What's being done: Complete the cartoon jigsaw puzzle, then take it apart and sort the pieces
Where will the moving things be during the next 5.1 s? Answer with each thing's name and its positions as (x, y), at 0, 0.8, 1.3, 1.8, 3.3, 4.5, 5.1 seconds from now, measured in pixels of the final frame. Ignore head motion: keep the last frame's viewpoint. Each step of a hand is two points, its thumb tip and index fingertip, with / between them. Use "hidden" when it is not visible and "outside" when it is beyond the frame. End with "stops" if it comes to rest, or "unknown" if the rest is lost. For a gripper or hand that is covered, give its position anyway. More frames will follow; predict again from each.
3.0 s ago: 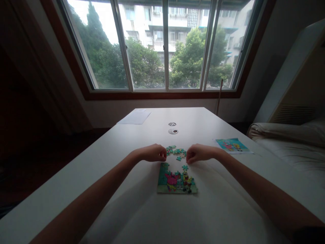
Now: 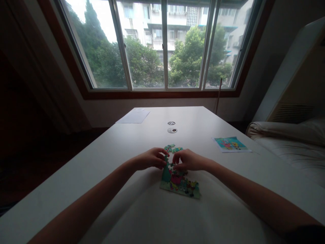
cartoon jigsaw puzzle: (179, 182) (180, 184) (180, 184) (180, 184) (176, 187) (172, 191) (172, 191)
left hand: (167, 164)/(169, 157) (172, 163)/(172, 161) (170, 157)/(169, 155) (167, 162)/(166, 161) (172, 190)/(164, 185) (179, 155)/(177, 154) (176, 153)/(175, 152)
right hand: (176, 168)/(174, 164) (173, 168)/(174, 162) (178, 155)/(176, 154) (176, 175)/(175, 171) (197, 192)/(186, 180) (179, 157)/(181, 156) (176, 148)/(178, 151)

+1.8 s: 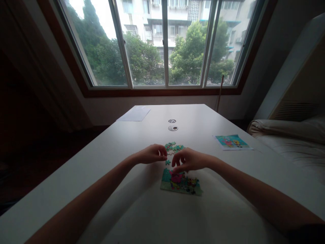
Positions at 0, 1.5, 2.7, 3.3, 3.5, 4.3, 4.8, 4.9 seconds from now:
cartoon jigsaw puzzle: (180, 182) (175, 184) (171, 189) stops
left hand: (167, 160)/(166, 158) (170, 187)/(163, 182) (178, 152)/(176, 151) (175, 150)/(174, 149) (176, 149)/(175, 148) (177, 151)/(176, 150) stops
right hand: (175, 172)/(174, 168) (197, 189)/(186, 177) (178, 155)/(180, 153) (176, 145)/(178, 148) (177, 143)/(178, 146) (175, 149)/(175, 146) (175, 147)/(178, 147) (175, 148)/(177, 148)

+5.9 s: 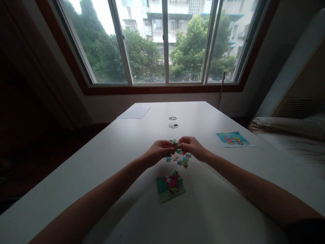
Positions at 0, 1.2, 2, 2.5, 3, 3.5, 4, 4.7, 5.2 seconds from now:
left hand: (176, 150)/(175, 148) (169, 152)/(171, 153) (166, 188)/(169, 177) (166, 184)/(170, 174) (169, 157)/(169, 158) (171, 155)/(172, 156) (172, 157)/(171, 156) (164, 155)/(165, 154) (162, 185)/(162, 172)
right hand: (178, 147)/(179, 146) (181, 193)/(175, 172) (181, 180)/(180, 177) (178, 168)/(179, 169) (176, 153)/(175, 156) (172, 155)/(174, 154) (173, 159)/(175, 156) (178, 159)/(177, 158) (187, 201)/(181, 190)

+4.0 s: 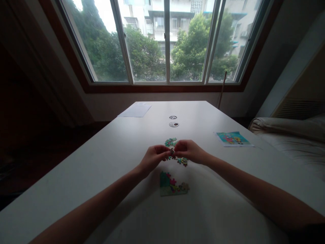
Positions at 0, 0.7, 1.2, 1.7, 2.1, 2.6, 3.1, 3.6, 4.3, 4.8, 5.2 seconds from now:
cartoon jigsaw puzzle: (173, 185) (173, 185) (172, 183) (170, 180) (170, 180) (169, 181) (169, 183) (168, 175) (170, 176) (172, 170) (174, 170)
left hand: (172, 153)/(172, 153) (165, 152)/(165, 150) (163, 180)/(163, 168) (161, 185)/(164, 170) (163, 192)/(163, 171) (162, 194)/(163, 173) (164, 193)/(164, 172) (168, 186)/(165, 169) (168, 189)/(165, 170) (170, 180)/(170, 168) (172, 177)/(172, 166)
right hand: (173, 155)/(175, 152) (178, 156)/(177, 155) (188, 196)/(182, 185) (183, 162)/(180, 164) (179, 192)/(180, 181) (184, 188)/(178, 181) (183, 157)/(182, 155) (174, 184)/(171, 169) (179, 188)/(173, 168) (178, 176)/(175, 170) (173, 164)/(173, 162)

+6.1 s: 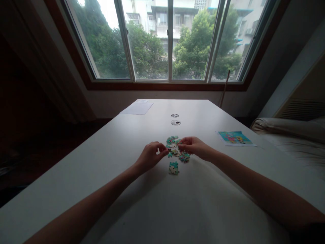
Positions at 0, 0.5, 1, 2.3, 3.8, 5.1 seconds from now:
cartoon jigsaw puzzle: (174, 167) (174, 165) (176, 170) (179, 171) (179, 172) (174, 151)
left hand: (169, 151)/(167, 153) (175, 176)/(174, 165) (167, 156)/(166, 159) (175, 178)/(175, 168) (166, 156)/(168, 155) (172, 158)/(170, 161)
right hand: (178, 147)/(178, 147) (178, 160)/(175, 157) (180, 173)/(176, 167) (184, 179)/(184, 173) (184, 179)/(183, 173) (178, 158)/(178, 156)

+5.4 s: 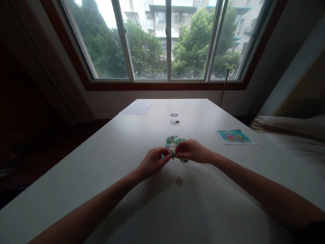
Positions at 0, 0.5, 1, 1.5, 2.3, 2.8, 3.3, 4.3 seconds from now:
cartoon jigsaw puzzle: (174, 152) (175, 149) (175, 149) (172, 149) (151, 147) (123, 144) (117, 139) (116, 141)
cartoon reference picture sheet: (235, 136) (235, 136) (235, 136) (235, 136) (235, 136) (235, 136) (235, 136) (180, 130)
left hand: (171, 155)/(170, 159) (170, 160)/(166, 159) (177, 177)/(177, 177) (170, 167)/(164, 143) (147, 148)/(144, 139) (119, 140)/(117, 136) unknown
right hand: (176, 157)/(176, 156) (180, 150)/(180, 148) (192, 162)/(186, 136) (180, 162)/(176, 133) (150, 161)/(147, 137) (115, 153)/(118, 142) (126, 145)/(125, 133) (185, 146)/(179, 137)

